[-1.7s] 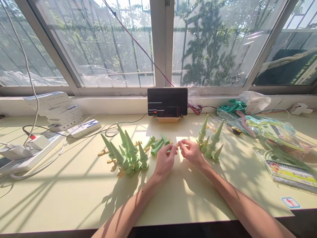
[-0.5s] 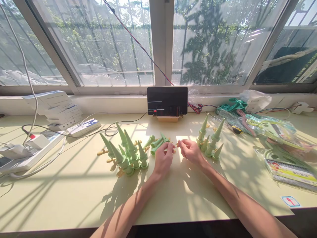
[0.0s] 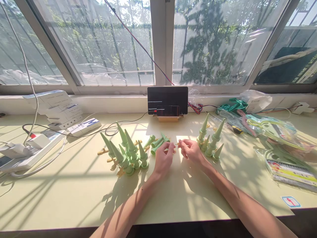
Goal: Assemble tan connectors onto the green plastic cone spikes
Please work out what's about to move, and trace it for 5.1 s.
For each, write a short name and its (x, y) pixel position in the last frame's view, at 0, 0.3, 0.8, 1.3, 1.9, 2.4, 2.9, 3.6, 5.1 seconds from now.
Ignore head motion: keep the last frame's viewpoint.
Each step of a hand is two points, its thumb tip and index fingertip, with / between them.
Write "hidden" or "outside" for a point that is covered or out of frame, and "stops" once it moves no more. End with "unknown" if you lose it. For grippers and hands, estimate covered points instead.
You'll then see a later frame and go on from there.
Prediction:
green plastic cone spike: (166, 149) (167, 149) (167, 149) (168, 146) (169, 149) (170, 144) stops
tan connector: (176, 145) (176, 145) (176, 145) (174, 151) (174, 151) (175, 147) (173, 142) stops
left hand: (174, 142)/(176, 150) (176, 143)/(175, 150) (175, 143)/(175, 149) (171, 146)/(171, 145) (171, 151)/(169, 143) (171, 148)/(170, 140) (171, 144)/(168, 139) stops
right hand: (179, 140)/(179, 149) (177, 142)/(179, 149) (177, 142)/(179, 151) (182, 137)/(183, 141) (182, 139)/(180, 140) (181, 139)/(180, 140) (181, 140)/(179, 140) (179, 142)/(178, 142) (177, 143)/(176, 145)

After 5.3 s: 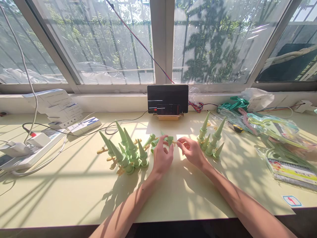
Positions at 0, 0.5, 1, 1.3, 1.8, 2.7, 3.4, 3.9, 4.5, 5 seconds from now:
right hand: (177, 142)/(177, 146) (178, 141)/(180, 149) (179, 139)/(181, 151) (179, 139)/(181, 150) (179, 140)/(180, 147) (178, 139)/(181, 150) (177, 142)/(179, 145) stops

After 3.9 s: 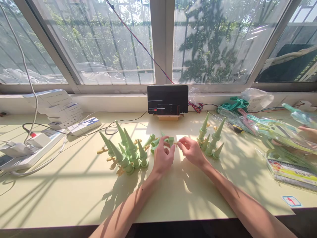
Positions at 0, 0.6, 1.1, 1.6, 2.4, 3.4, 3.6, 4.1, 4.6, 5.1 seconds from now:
right hand: (177, 142)/(179, 146) (177, 140)/(179, 147) (177, 142)/(179, 148) (177, 142)/(178, 146) (178, 140)/(181, 151) (178, 141)/(180, 149) (178, 140)/(182, 151) (177, 141)/(179, 148) (178, 142)/(181, 151) (179, 139)/(183, 152)

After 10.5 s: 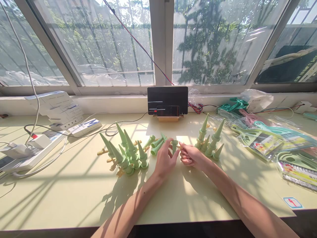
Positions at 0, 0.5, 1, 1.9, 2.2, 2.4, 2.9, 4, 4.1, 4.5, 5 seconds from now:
green plastic cone spike: (174, 145) (174, 147) (173, 145) (177, 145) (178, 147) (178, 149) (177, 150) (181, 132) (180, 131) (183, 133) (185, 133)
left hand: (178, 150)/(175, 141) (176, 145)/(172, 142) (173, 142)/(167, 146) (186, 161)/(183, 168) (188, 171)/(182, 176) (188, 173)/(181, 175) (188, 173)/(183, 177) (189, 171)/(185, 177) (188, 171)/(185, 177) (187, 168)/(184, 175) (186, 167)/(183, 175)
right hand: (178, 139)/(188, 152) (178, 138)/(186, 151) (179, 138)/(179, 144) (180, 141)/(180, 145) (180, 143)/(181, 148) (178, 145)/(180, 149) (178, 146)/(179, 149) (183, 129)/(184, 130) (182, 128)/(182, 130) (184, 133)/(183, 133) (186, 135)/(185, 135)

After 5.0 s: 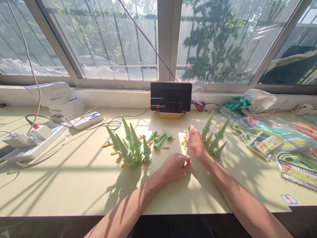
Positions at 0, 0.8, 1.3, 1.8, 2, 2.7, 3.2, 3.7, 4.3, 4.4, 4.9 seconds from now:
green plastic cone spike: (168, 134) (168, 134) (168, 134) (168, 135) (170, 133) (179, 131) (173, 136) (170, 136) (171, 136) (172, 135) (175, 138)
left hand: (187, 163)/(184, 170) (187, 163)/(183, 170) (185, 165)/(183, 169) (186, 165)/(182, 168) (185, 164)/(182, 167) (173, 138)/(172, 137) (178, 142)/(177, 141) (174, 140)/(174, 141) (178, 140)/(175, 140) (178, 140)/(175, 140) (182, 145)/(179, 141)
right hand: (188, 131)/(187, 132) (180, 135)/(180, 135) (169, 137)/(173, 137) (167, 139)/(171, 139) (167, 136)/(172, 139) (176, 139)/(179, 138) (176, 146)/(174, 146) (176, 146)/(174, 139) (184, 143)/(182, 141) stops

